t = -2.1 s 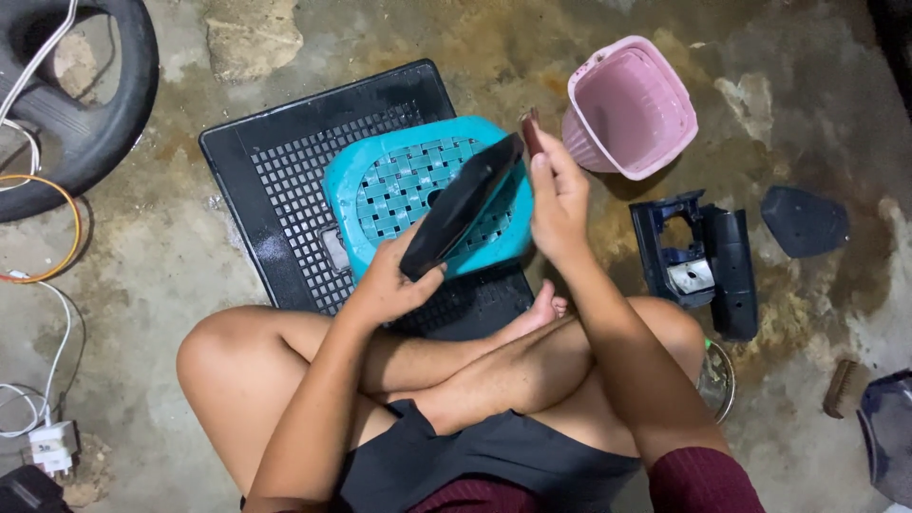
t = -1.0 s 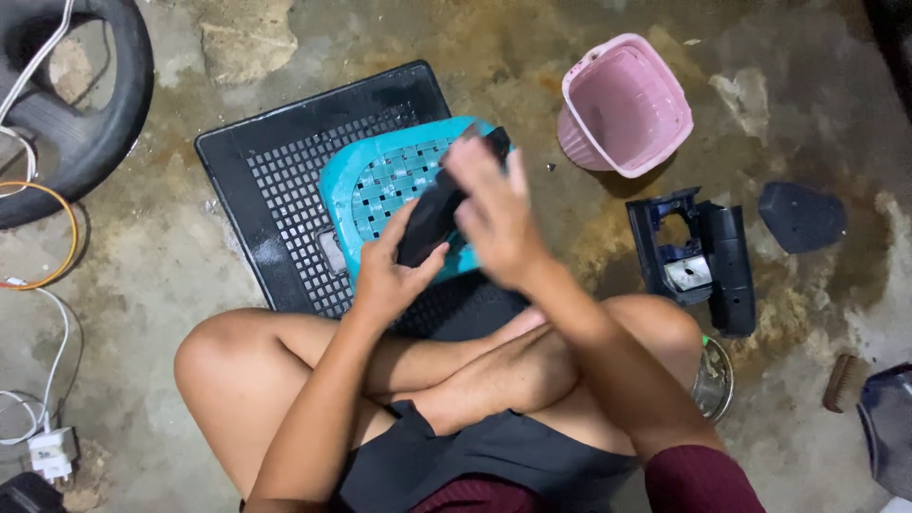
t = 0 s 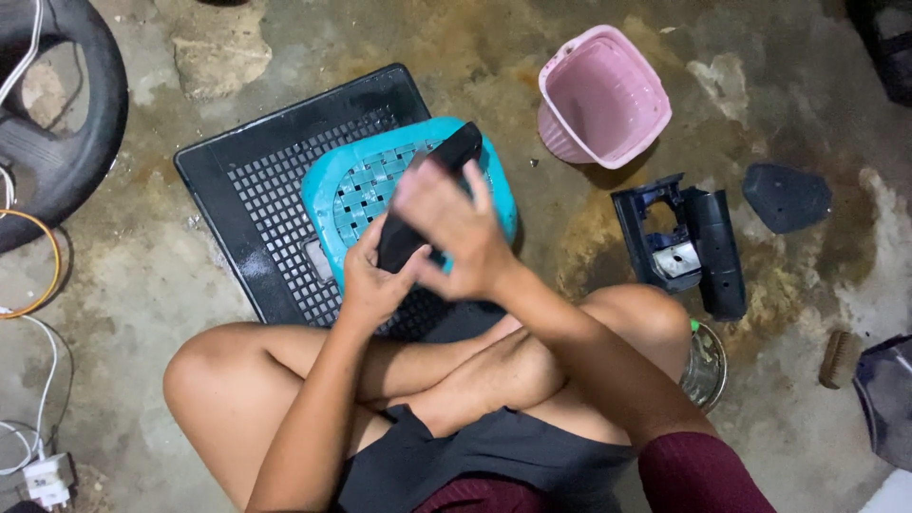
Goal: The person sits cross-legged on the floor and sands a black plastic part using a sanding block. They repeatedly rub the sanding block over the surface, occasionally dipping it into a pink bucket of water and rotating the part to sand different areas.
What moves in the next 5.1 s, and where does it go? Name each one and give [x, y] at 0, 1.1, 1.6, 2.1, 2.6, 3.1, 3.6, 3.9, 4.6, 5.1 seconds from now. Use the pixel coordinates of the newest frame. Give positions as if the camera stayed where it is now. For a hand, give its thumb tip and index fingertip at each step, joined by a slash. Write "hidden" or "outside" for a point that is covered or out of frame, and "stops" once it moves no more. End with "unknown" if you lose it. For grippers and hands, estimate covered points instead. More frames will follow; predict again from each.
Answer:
black plastic cover part: [426, 194] [426, 203] [426, 203] [427, 202] [430, 199] [439, 199] [417, 221] [428, 214] [423, 218] [428, 234]
reddish-brown sanding block: [413, 172] [442, 147] [425, 169] [447, 142] [483, 125] [498, 148] [474, 177] [466, 156] [475, 150] [446, 184]
left hand: [428, 250]/[406, 207] [432, 247]/[415, 207] [431, 250]/[412, 207] [428, 250]/[414, 209] [428, 247]/[413, 205] [425, 249]/[418, 212] [417, 257]/[416, 228] [419, 252]/[426, 247] [420, 254]/[417, 248] [438, 250]/[437, 232]
right hand: [407, 265]/[395, 205] [437, 207]/[427, 158] [427, 243]/[409, 198] [441, 227]/[431, 159] [480, 159]/[468, 120] [507, 139]/[500, 119] [452, 242]/[465, 198] [479, 203]/[473, 144] [457, 244]/[455, 178] [441, 247]/[441, 210]

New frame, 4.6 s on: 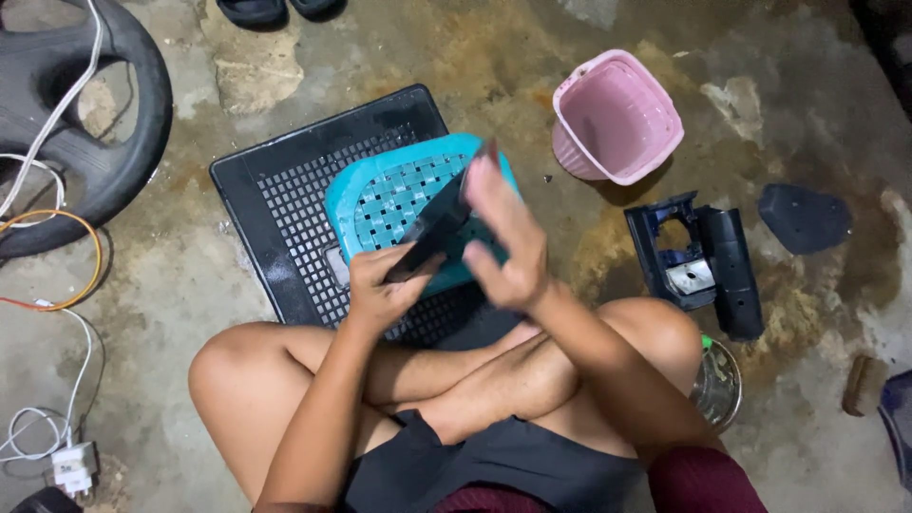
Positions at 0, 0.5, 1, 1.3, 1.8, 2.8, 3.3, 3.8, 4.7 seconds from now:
black plastic cover part: [435, 228] [439, 242] [421, 227] [422, 223] [421, 228] [436, 239] [415, 225] [391, 191] [409, 196]
reddish-brown sanding block: [484, 162] [457, 193] [427, 201] [420, 208] [440, 184] [480, 174] [489, 180] [496, 164] [504, 168]
left hand: [431, 262]/[429, 256] [448, 258]/[448, 241] [428, 258]/[422, 257] [423, 263]/[415, 265] [427, 260]/[419, 260] [432, 274]/[403, 241] [417, 268]/[407, 265] [356, 241]/[323, 216] [399, 232]/[366, 202]
right hand: [466, 250]/[466, 188] [451, 252]/[451, 217] [427, 253]/[414, 228] [427, 269]/[402, 246] [440, 253]/[425, 206] [478, 182]/[475, 163] [491, 182]/[486, 160] [488, 177]/[492, 151] [496, 176]/[499, 147]

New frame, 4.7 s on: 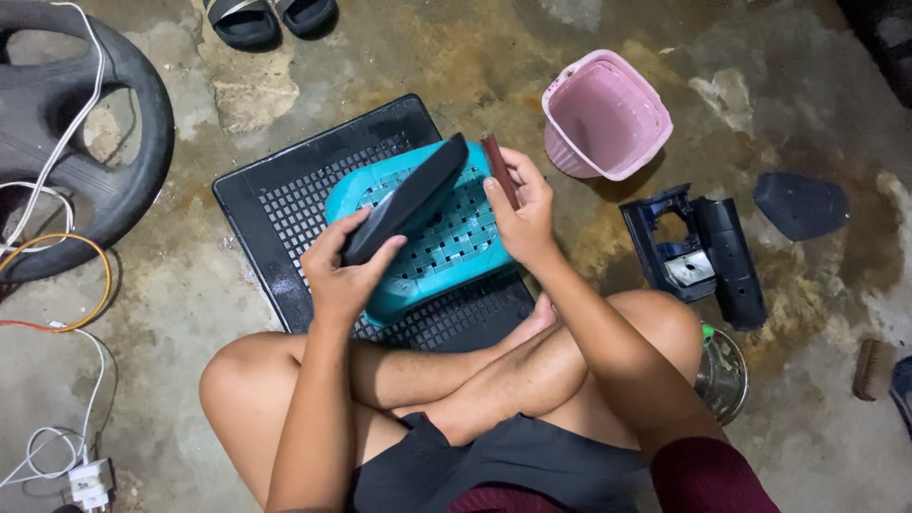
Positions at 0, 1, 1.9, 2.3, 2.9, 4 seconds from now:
black plastic cover part: [408, 201] [418, 222] [431, 211] [430, 219] [434, 210] [444, 215]
reddish-brown sanding block: [499, 170] [461, 175] [546, 143] [484, 165] [498, 149] [504, 149]
left hand: [399, 236]/[366, 208] [421, 246]/[393, 220] [416, 244]/[386, 217] [424, 249]/[396, 219] [425, 246]/[393, 218] [432, 252]/[403, 229]
right hand: [491, 178]/[493, 149] [466, 214]/[440, 190] [538, 163]/[549, 129] [495, 195]/[474, 170] [506, 176]/[491, 149] [501, 198]/[504, 137]

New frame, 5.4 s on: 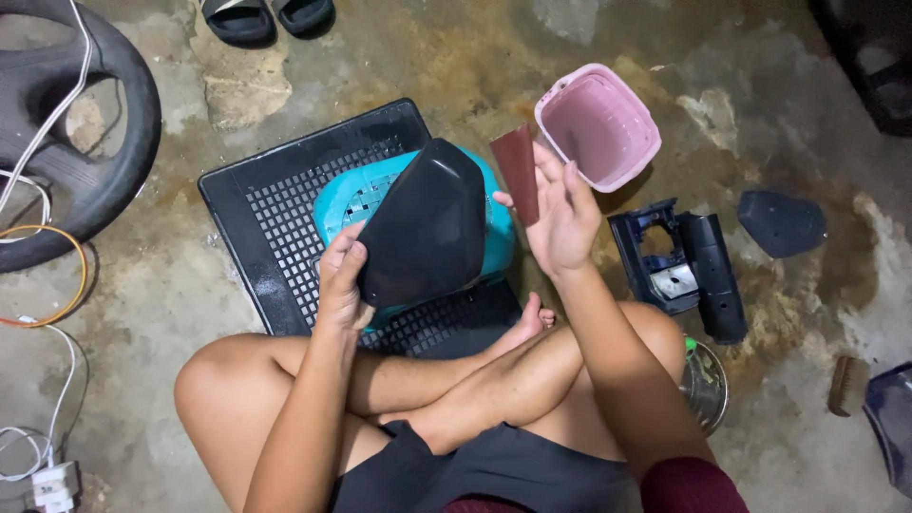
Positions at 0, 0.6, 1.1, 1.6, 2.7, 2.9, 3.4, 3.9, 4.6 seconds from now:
black plastic cover part: [425, 228] [425, 221] [423, 211] [424, 229] [430, 224] [434, 226] [435, 221] [436, 219] [406, 199]
reddish-brown sanding block: [517, 174] [514, 178] [491, 186] [481, 181] [486, 189] [490, 182] [490, 188] [497, 170] [583, 124]
left hand: [362, 240]/[368, 225] [365, 237]/[365, 220] [377, 244]/[356, 218] [402, 262]/[391, 239] [424, 252]/[402, 222] [427, 254]/[404, 220] [425, 248]/[405, 218] [425, 248]/[400, 217] [398, 231]/[371, 202]
right hand: [577, 164]/[522, 138] [548, 180]/[515, 147] [483, 199]/[483, 167] [477, 200]/[481, 165] [468, 221]/[484, 153] [478, 216]/[482, 159] [470, 216]/[486, 161] [497, 179]/[498, 158] [564, 121]/[580, 109]

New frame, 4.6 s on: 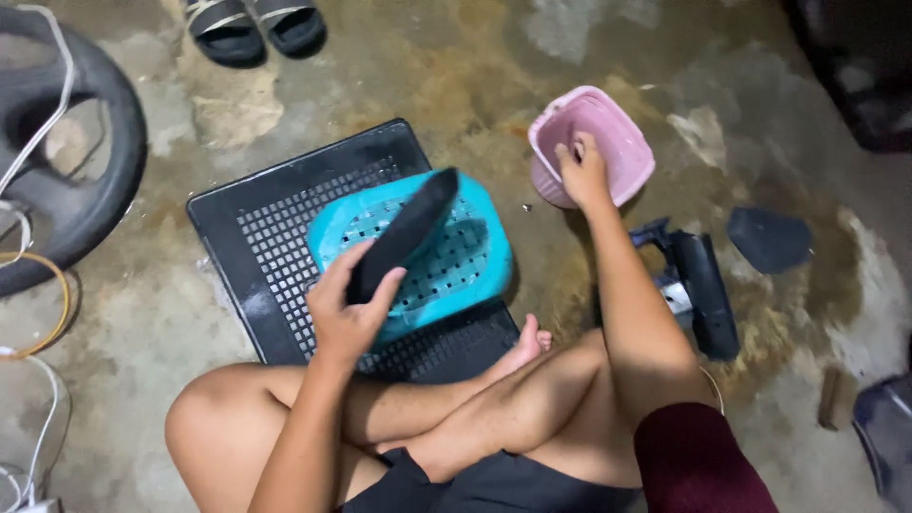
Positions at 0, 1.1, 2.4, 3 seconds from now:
black plastic cover part: [405, 235] [420, 228] [399, 213] [420, 241]
reddish-brown sanding block: [577, 148] [602, 148] [599, 161] [560, 141]
left hand: [396, 267]/[369, 239] [409, 257]/[387, 230] [381, 249]/[355, 226] [383, 243]/[377, 216]
right hand: [559, 145]/[575, 133] [603, 148]/[610, 147] [596, 176]/[594, 157] [550, 153]/[554, 119]

